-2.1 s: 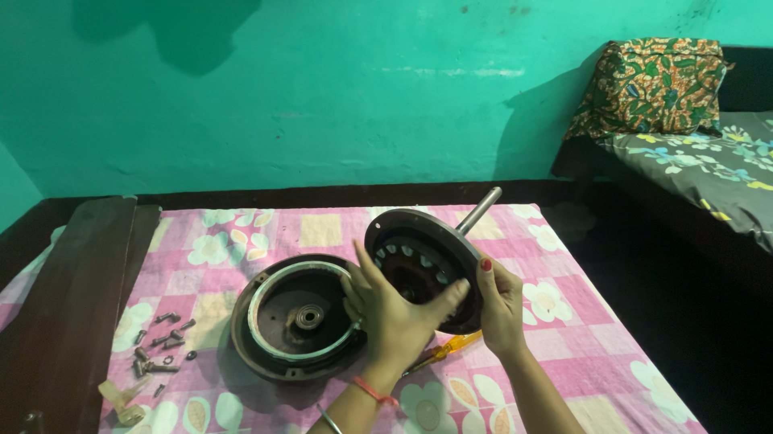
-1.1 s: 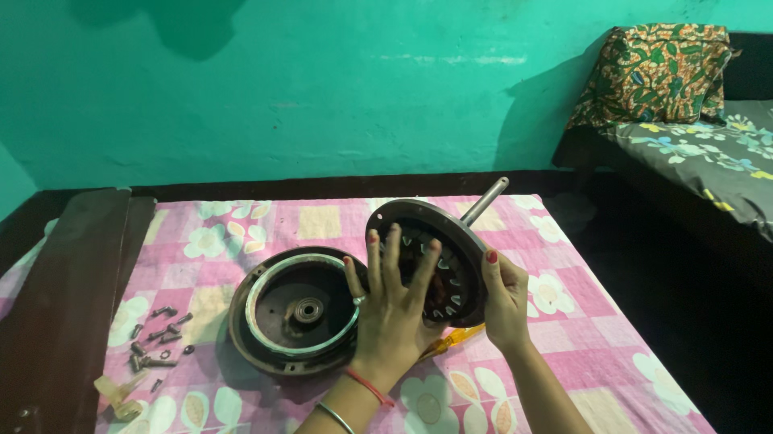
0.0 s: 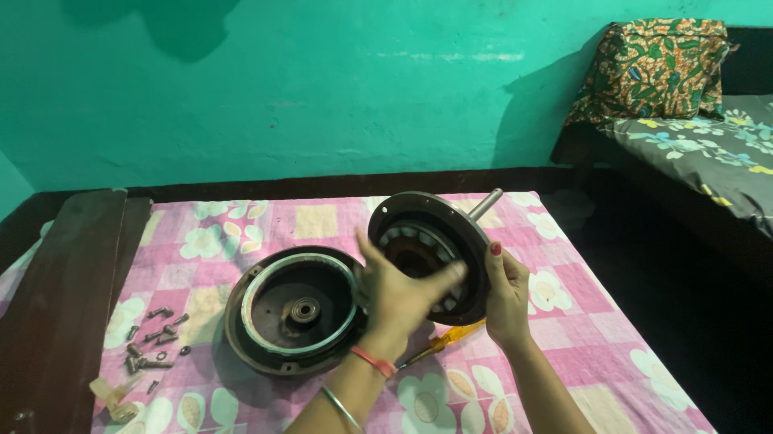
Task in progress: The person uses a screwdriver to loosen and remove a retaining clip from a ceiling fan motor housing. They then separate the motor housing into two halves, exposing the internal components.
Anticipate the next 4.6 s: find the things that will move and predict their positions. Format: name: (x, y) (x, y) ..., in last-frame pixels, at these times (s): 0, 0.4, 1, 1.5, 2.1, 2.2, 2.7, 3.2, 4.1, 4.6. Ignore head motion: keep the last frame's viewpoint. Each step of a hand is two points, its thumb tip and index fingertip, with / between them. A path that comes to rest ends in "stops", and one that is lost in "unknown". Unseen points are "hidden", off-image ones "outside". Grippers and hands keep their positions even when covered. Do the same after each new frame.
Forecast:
left hand: (463, 274)/(355, 223) (421, 277)/(352, 237) (407, 286)/(380, 257) (261, 291)/(248, 270) (225, 302)/(233, 283) (222, 300)/(231, 283) (197, 298)/(233, 295) (218, 301)/(242, 294) (216, 299)/(227, 283) (214, 308)/(231, 284)
right hand: (496, 249)/(465, 255) (514, 243)/(482, 239) (534, 242)/(503, 223) (411, 281)/(442, 236) (288, 272)/(315, 233) (282, 270)/(307, 229) (207, 300)/(208, 266) (195, 304)/(206, 257) (298, 303)/(333, 255) (201, 317)/(226, 264)

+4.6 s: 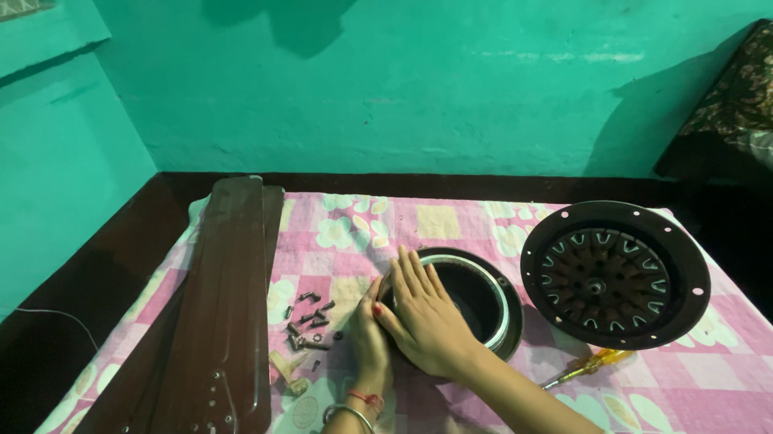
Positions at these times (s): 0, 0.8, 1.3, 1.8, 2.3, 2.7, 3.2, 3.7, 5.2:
left hand: (369, 300)/(377, 279) (378, 291)/(381, 279) (376, 289)/(381, 276) (377, 290)/(381, 276) (373, 290)/(378, 276) (355, 289)/(380, 279) (366, 287)/(382, 278) (369, 286)/(382, 275) (385, 291)/(383, 277)
right hand: (379, 310)/(396, 261) (435, 380)/(436, 313) (488, 348)/(496, 288) (441, 298)/(477, 251) (412, 271)/(451, 231) (382, 320)/(374, 281) (439, 393)/(437, 316) (506, 389)/(503, 316) (441, 299)/(461, 247)

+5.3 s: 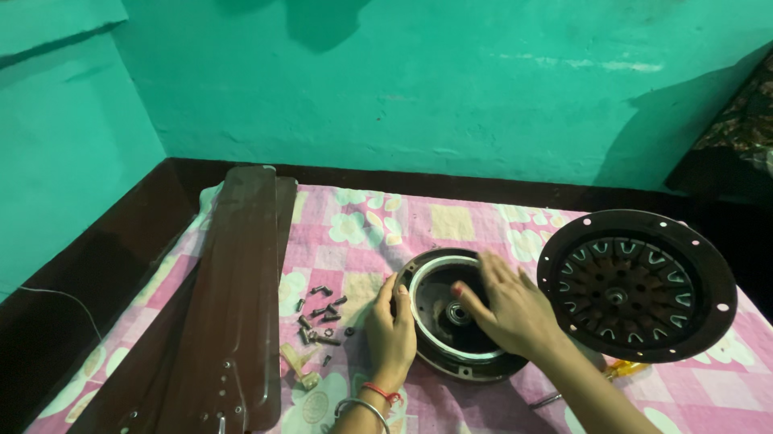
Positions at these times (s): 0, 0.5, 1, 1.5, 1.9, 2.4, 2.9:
left hand: (401, 286)/(399, 272) (395, 286)/(395, 271) (397, 285)/(399, 270) (376, 279)/(396, 272) (370, 277)/(401, 270) (395, 286)/(396, 273) (400, 287)/(397, 273)
right hand: (458, 288)/(490, 250) (446, 286)/(469, 248) (448, 315)/(484, 270) (399, 356)/(421, 289) (387, 404)/(410, 320) (436, 401)/(440, 329) (533, 379)/(539, 331)

